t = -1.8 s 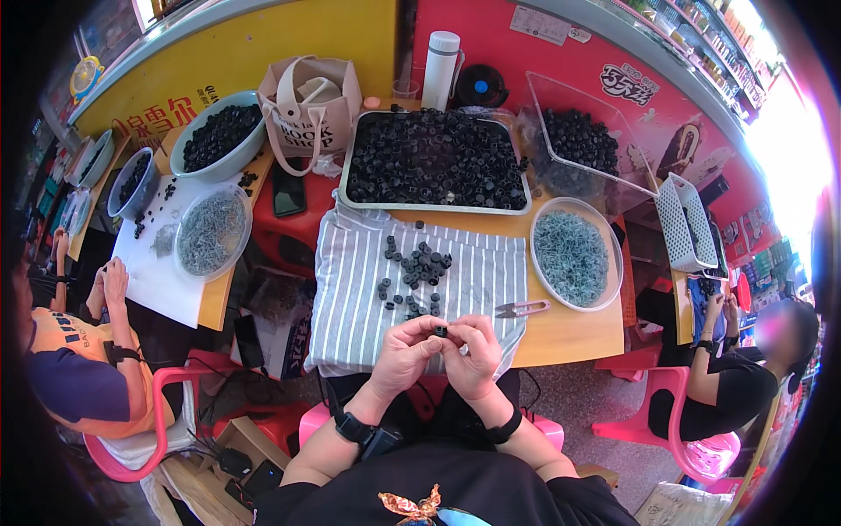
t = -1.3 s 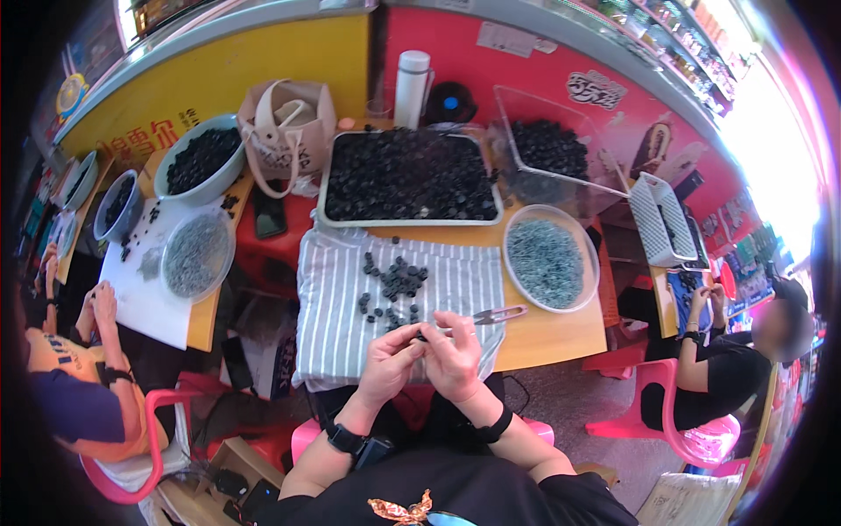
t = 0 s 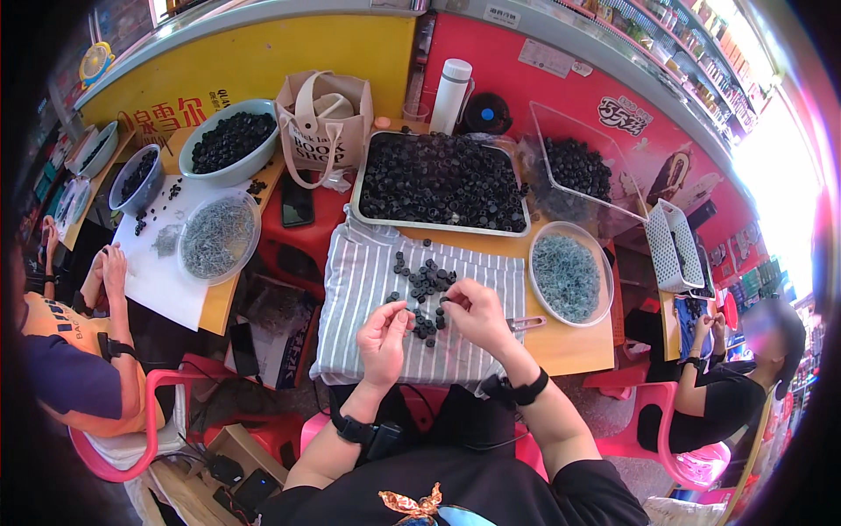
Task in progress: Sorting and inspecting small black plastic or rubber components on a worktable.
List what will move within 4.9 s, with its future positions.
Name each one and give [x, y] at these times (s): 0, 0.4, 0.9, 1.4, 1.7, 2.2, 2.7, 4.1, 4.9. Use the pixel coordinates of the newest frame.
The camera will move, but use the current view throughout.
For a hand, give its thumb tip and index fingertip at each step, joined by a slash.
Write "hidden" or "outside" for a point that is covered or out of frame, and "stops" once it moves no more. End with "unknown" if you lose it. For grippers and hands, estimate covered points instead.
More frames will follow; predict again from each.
small black plastic cap: [444, 300] [428, 334] [414, 320] [414, 320] [414, 321] [415, 322] [414, 321] [429, 325] [435, 330]
left hand: [401, 314]/[405, 303] [422, 334]/[433, 322] [407, 322]/[415, 310] [408, 322]/[416, 310] unknown
right hand: [448, 306]/[448, 298] [432, 338]/[429, 332] [437, 308]/[440, 304] [467, 339]/[469, 339] [455, 325]/[459, 319] [468, 322]/[469, 322] [467, 334]/[464, 334] [455, 340]/[454, 334] [440, 339]/[447, 335]

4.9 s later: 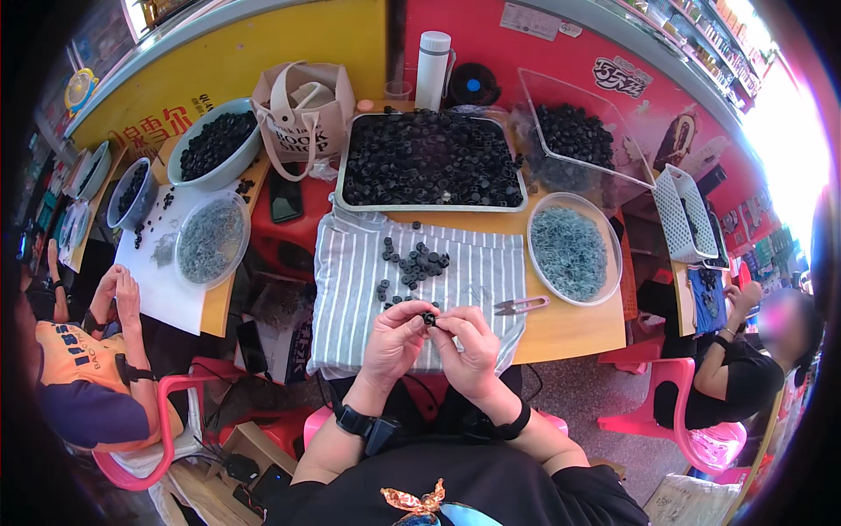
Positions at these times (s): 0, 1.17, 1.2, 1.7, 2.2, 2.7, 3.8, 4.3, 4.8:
left hand: [416, 320]/[424, 304] [419, 320]/[426, 307] [420, 320]/[426, 307] [422, 321]/[429, 309] [422, 321]/[431, 311] [422, 320]/[432, 310] [435, 330]/[441, 312] [439, 330]/[426, 282] [422, 328]/[435, 317]
right hand: [434, 328]/[440, 323] [432, 329]/[439, 325] [432, 329]/[440, 324] [431, 333]/[437, 329] [432, 334]/[437, 329] [431, 333]/[436, 330] [439, 323]/[444, 313] [446, 320]/[451, 310] [474, 354]/[452, 346]

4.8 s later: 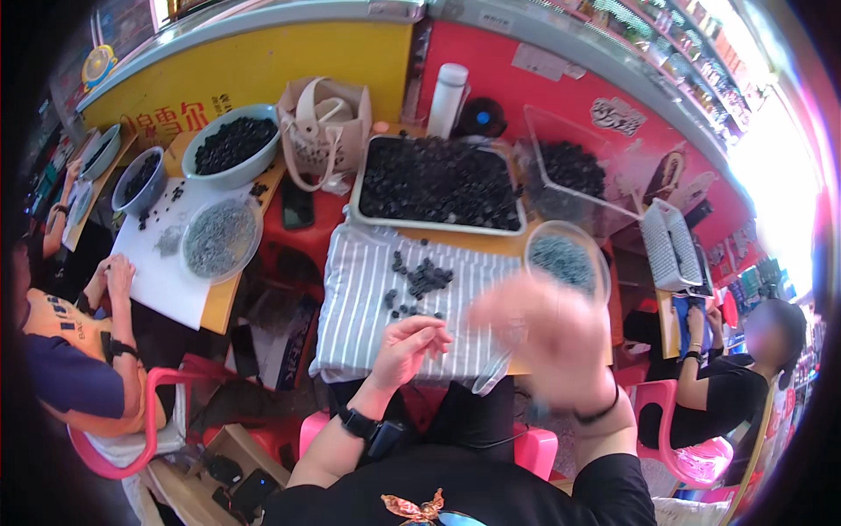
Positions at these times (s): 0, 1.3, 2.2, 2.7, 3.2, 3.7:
small black plastic cap: hidden [453, 273] [454, 293] [457, 304] [432, 325] [427, 321]
left hand: [431, 331]/[443, 321] [399, 315]/[416, 314] [407, 314]/[420, 313] [411, 315]/[424, 311] [424, 325]/[433, 314] [419, 324]/[427, 313]
right hand: [497, 334]/[482, 323] [464, 278]/[458, 268] [461, 299]/[456, 293] [459, 310]/[461, 302] [437, 332]/[442, 323] [471, 325]/[471, 320]

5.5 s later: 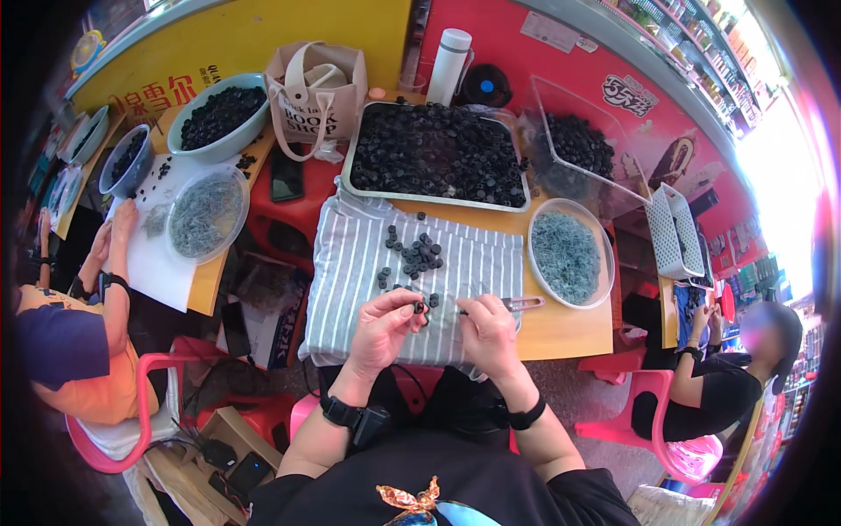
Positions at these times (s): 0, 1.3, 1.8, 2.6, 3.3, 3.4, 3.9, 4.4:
left hand: [408, 310]/[418, 296] [407, 310]/[418, 298] [409, 312]/[422, 301] [424, 327]/[435, 310] [432, 324]/[439, 308] [430, 321]/[438, 308] [404, 311]/[419, 301] [376, 298]/[400, 321]
right hand: [467, 317]/[460, 306] [426, 320]/[431, 314] [422, 322]/[426, 317] [424, 325]/[429, 312] [431, 317]/[435, 304] [433, 317]/[435, 300] [586, 164]/[596, 140] [418, 280]/[422, 273]

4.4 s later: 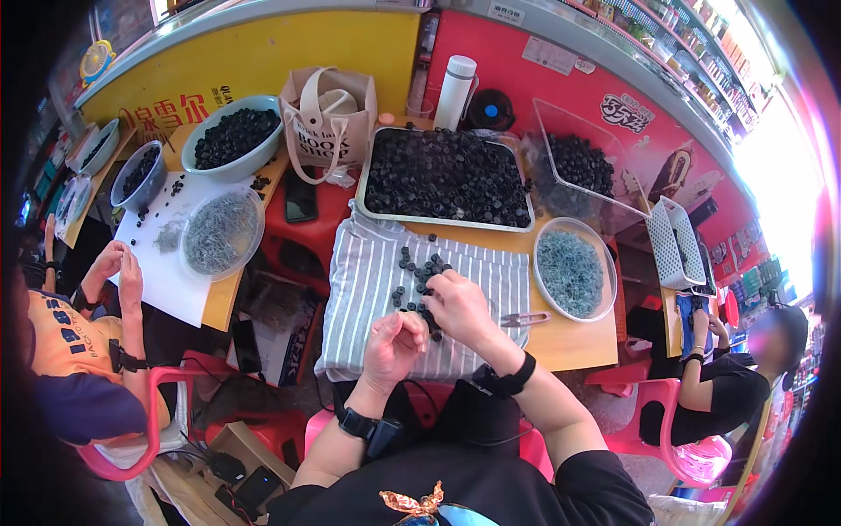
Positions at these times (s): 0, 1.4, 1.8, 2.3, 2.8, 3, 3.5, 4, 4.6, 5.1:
handful of black plastic caps: hidden hidden hidden hidden hidden [387, 205] [398, 204] [422, 274] hidden hidden
left hand: [392, 314]/[414, 336] [417, 339]/[429, 356] [420, 349]/[434, 358] [427, 348]/[439, 356] [426, 348]/[439, 355] [428, 346]/[440, 354] [428, 345]/[441, 354] [430, 341]/[442, 348] [411, 335]/[417, 328] [355, 336]/[358, 328]
right hand: [430, 298]/[434, 291] [439, 234]/[443, 220] [389, 226]/[392, 203] [374, 228]/[376, 198] [375, 232]/[383, 212] [375, 228]/[385, 211] [384, 198]/[403, 203] [411, 270]/[426, 272] [466, 300]/[466, 294] [471, 319]/[472, 310]

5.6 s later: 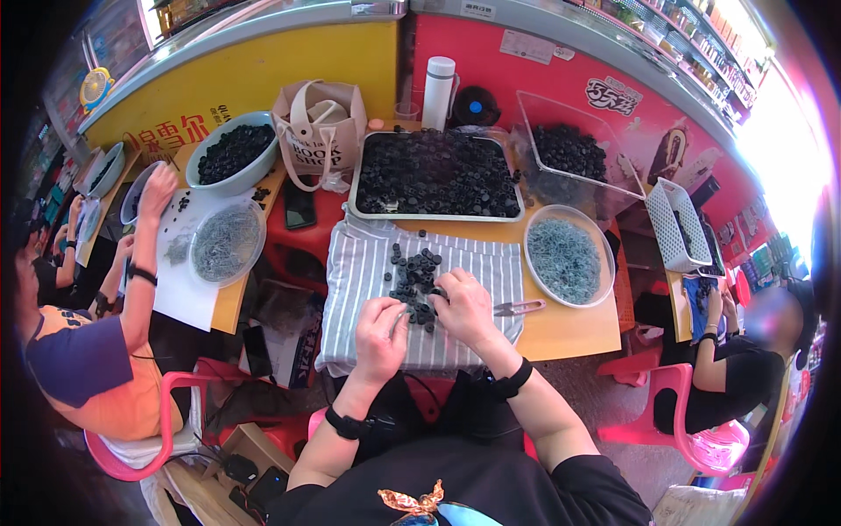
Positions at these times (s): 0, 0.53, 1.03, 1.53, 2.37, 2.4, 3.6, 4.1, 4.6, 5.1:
small black plastic cap: [435, 292] [439, 335] [438, 335] [440, 330] [438, 331] stops
left hand: [404, 317]/[404, 307] [431, 327]/[440, 315] [432, 340]/[440, 326] [431, 335]/[439, 320] [429, 336]/[437, 322] [429, 336]/[437, 321] [423, 331]/[429, 316] stops
right hand: [435, 299]/[438, 288] [441, 338]/[445, 330] [477, 305]/[482, 302] [461, 326]/[462, 323] [463, 320]/[463, 317] [461, 321]/[462, 317] [446, 324]/[447, 315] [461, 324]/[459, 320] [463, 325]/[457, 316] [470, 330]/[467, 320]

